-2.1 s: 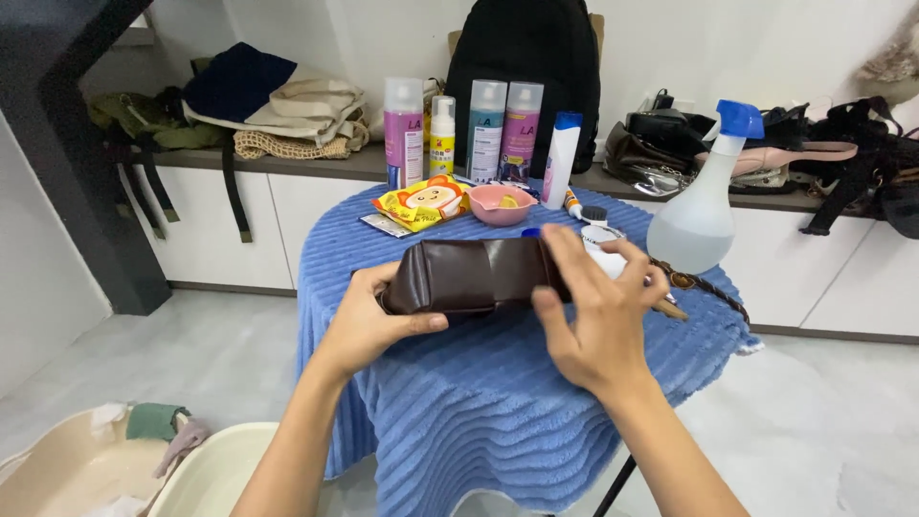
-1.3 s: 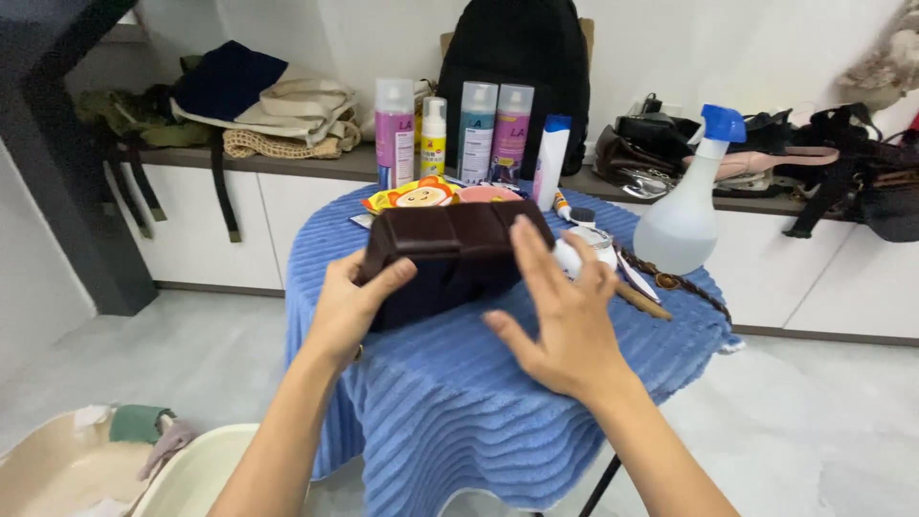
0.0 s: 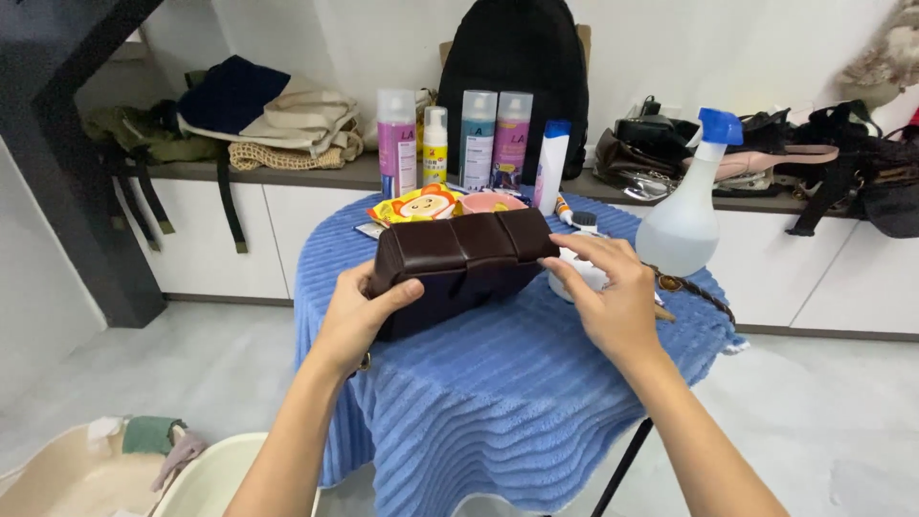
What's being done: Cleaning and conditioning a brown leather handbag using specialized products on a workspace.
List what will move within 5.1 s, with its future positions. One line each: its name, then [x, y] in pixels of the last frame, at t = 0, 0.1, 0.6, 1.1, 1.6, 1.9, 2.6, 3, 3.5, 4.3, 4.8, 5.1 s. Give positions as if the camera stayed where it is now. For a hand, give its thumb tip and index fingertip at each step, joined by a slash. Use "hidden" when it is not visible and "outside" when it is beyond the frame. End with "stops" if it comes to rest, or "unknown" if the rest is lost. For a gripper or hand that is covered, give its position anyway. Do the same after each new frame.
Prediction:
left hand: [423, 285]/[415, 278] [423, 295]/[416, 280] [425, 297]/[417, 281] [426, 302]/[416, 286] [430, 306]/[421, 285] [431, 308]/[423, 286] [420, 277]/[413, 280] [431, 300]/[420, 285] [417, 292]/[416, 278] [425, 301]/[426, 278] [435, 287]/[421, 288] [427, 282]/[422, 280]
right hand: [544, 263]/[551, 238] [537, 263]/[559, 222] [569, 239]/[608, 196] [516, 302]/[543, 224] [473, 307]/[489, 225] [499, 300]/[515, 224] [574, 287]/[587, 223] [554, 249]/[562, 203] [521, 310]/[545, 238] [452, 289]/[505, 219] [551, 281]/[533, 259] [537, 225]/[524, 227]

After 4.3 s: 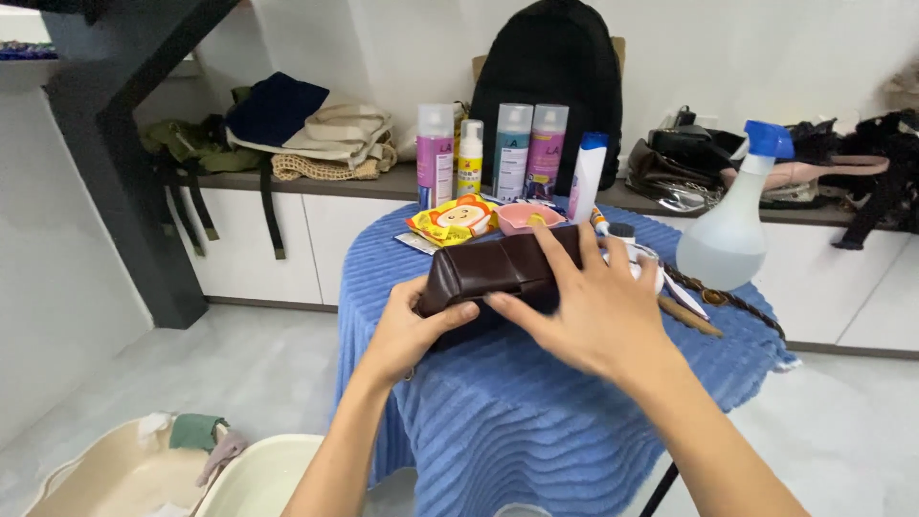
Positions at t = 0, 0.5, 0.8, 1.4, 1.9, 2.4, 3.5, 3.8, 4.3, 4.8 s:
left hand: [471, 314]/[470, 292] [480, 301]/[466, 301] [472, 295]/[465, 293] [470, 313]/[468, 295] [471, 311]/[469, 298] [472, 308]/[470, 295] [477, 309]/[469, 299] [477, 314]/[474, 296] [485, 319]/[472, 302] [483, 325]/[474, 301]
right hand: [498, 303]/[547, 234] [598, 296]/[581, 275] [584, 242]/[572, 244] [491, 362]/[500, 263] [510, 337]/[511, 261] [509, 374]/[513, 267] [537, 343]/[563, 270] [492, 363]/[528, 273] [552, 323]/[571, 251] [497, 338]/[524, 254]

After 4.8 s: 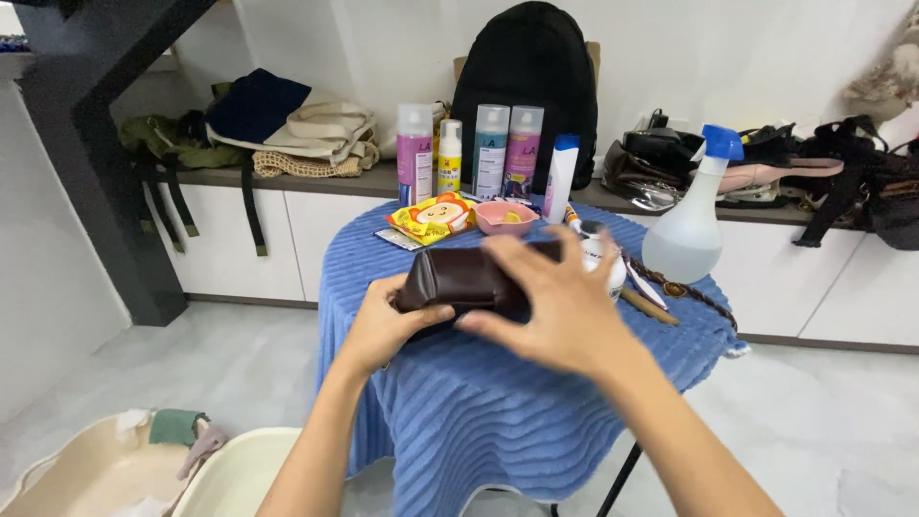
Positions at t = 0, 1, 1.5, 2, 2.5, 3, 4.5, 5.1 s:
white cream jar: [603, 261] [603, 261] [590, 276] [595, 287] [602, 299] [603, 302] [602, 302] [599, 282]
left hand: [451, 316]/[444, 294] [448, 297]/[440, 289] [447, 299]/[440, 287] [449, 304]/[439, 287] stops
right hand: [460, 327]/[487, 248] [573, 312]/[582, 257] [576, 279]/[605, 261] [601, 322]/[621, 307] [599, 338]/[616, 337] [592, 344]/[613, 339] [599, 341]/[607, 335] [597, 314]/[611, 294]

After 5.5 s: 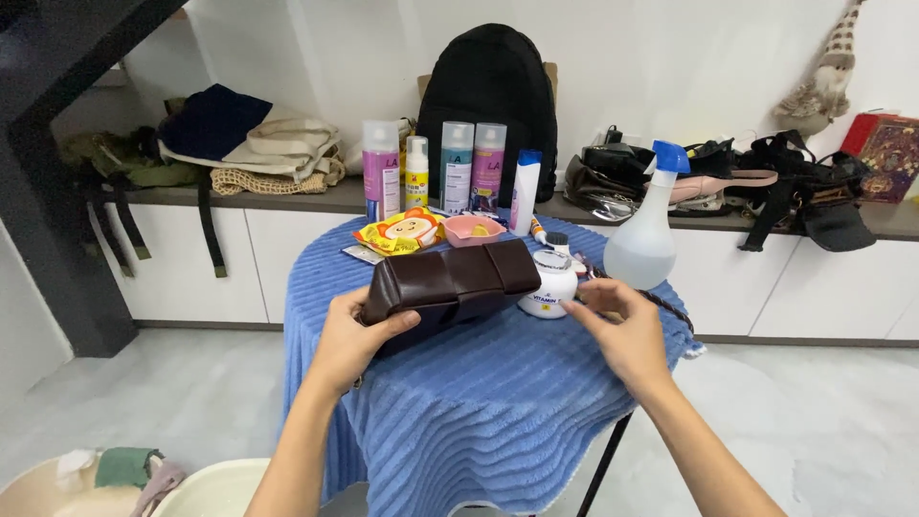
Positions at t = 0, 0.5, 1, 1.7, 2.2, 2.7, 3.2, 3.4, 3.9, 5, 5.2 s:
brown leather handbag: [452, 286] [454, 286] [451, 288] [457, 298] [440, 291] [444, 295] [449, 293] [444, 293] [441, 293] [438, 287] [433, 289]
left hand: [418, 319]/[408, 300] [423, 317]/[412, 297] [409, 322]/[406, 300] [413, 339]/[409, 317] [409, 321]/[407, 312] [406, 310]/[406, 310] [406, 313]/[403, 315] [407, 316]/[405, 315] [406, 306]/[404, 310] [399, 297]/[401, 302] [410, 293]/[398, 309]
right hand: [564, 306]/[580, 287] [566, 308]/[570, 307] [449, 322]/[476, 244] [449, 371]/[458, 297] [411, 351]/[436, 256] [415, 385]/[448, 265] [431, 354]/[476, 257] [423, 348]/[453, 252] [428, 366]/[443, 260] [426, 355]/[459, 248] [443, 337]/[451, 241]

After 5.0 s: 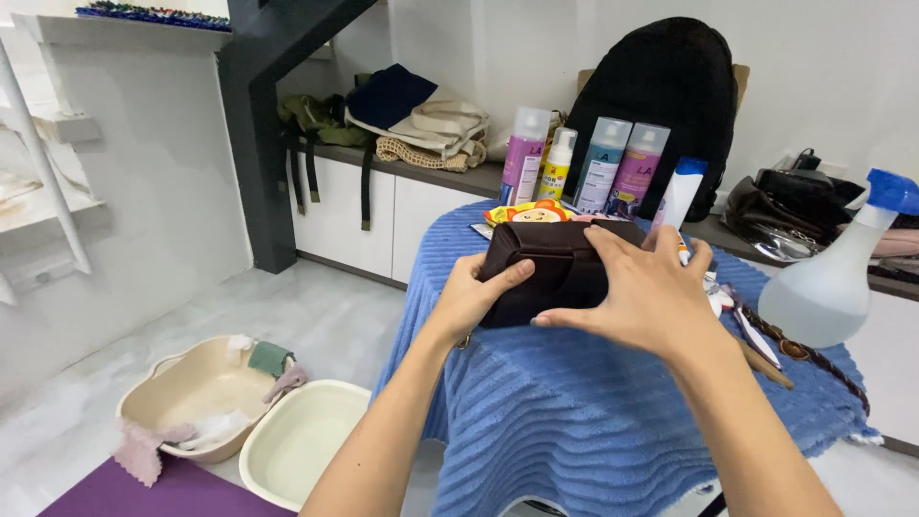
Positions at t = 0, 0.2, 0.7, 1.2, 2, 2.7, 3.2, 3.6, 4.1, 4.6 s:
brown leather handbag: [563, 270] [559, 269] [555, 269] [551, 271] [566, 276] [572, 278] [578, 278] stops
left hand: [525, 269]/[522, 276] [536, 268]/[519, 281] [538, 272]/[519, 288] [539, 272]/[522, 288] [527, 295]/[525, 288] [528, 300]/[524, 294] [532, 304]/[530, 294] [531, 316]/[535, 297] [533, 317]/[537, 293] [531, 297]/[528, 293]
right hand: [538, 330]/[593, 238] [556, 320]/[586, 230] [548, 319]/[564, 226] [541, 316]/[570, 222] [543, 328]/[567, 225] [543, 344]/[580, 232] [570, 341]/[614, 241] [581, 341]/[601, 272] [555, 358]/[588, 257] [629, 352]/[660, 298]

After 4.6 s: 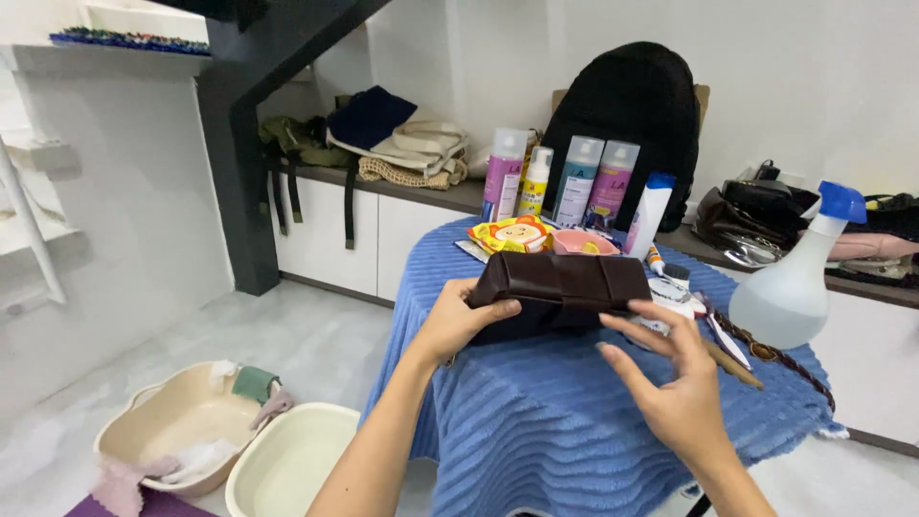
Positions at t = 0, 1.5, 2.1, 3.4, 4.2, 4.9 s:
left hand: [513, 309]/[510, 305] [515, 307]/[510, 304] [515, 307]/[511, 302] [514, 312]/[511, 301] [514, 319]/[506, 304] [516, 328]/[507, 310]
right hand: [607, 358]/[633, 305] [590, 336]/[625, 306] [561, 356]/[592, 298] [579, 332]/[626, 283] [567, 325]/[592, 286] [619, 274]/[601, 241]

